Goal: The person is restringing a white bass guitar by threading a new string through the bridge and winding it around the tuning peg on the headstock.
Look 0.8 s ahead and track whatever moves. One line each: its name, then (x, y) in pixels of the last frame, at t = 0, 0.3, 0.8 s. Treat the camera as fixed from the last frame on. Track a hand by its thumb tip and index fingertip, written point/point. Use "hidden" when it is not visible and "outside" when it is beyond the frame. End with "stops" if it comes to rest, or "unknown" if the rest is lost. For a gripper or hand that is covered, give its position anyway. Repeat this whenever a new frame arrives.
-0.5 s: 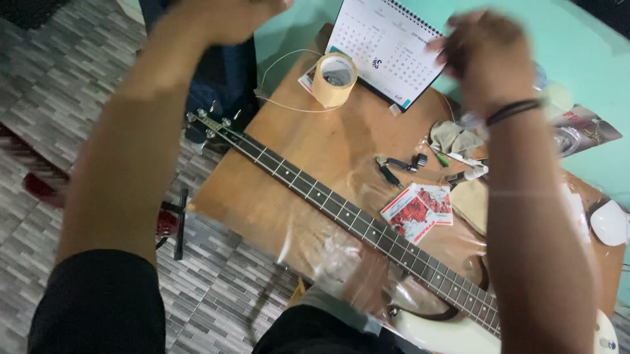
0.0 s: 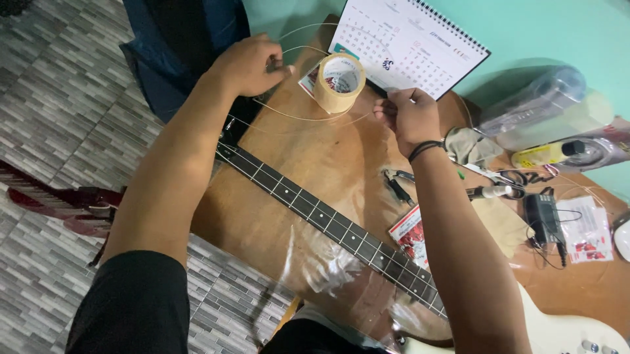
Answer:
clear plastic sheet: (320, 202) (310, 208) (301, 206)
left hand: (292, 69)/(275, 70) (275, 71)/(264, 79) (252, 99)/(248, 98)
right hand: (393, 92)/(395, 97) (372, 108)/(370, 108) (354, 113)/(350, 111)

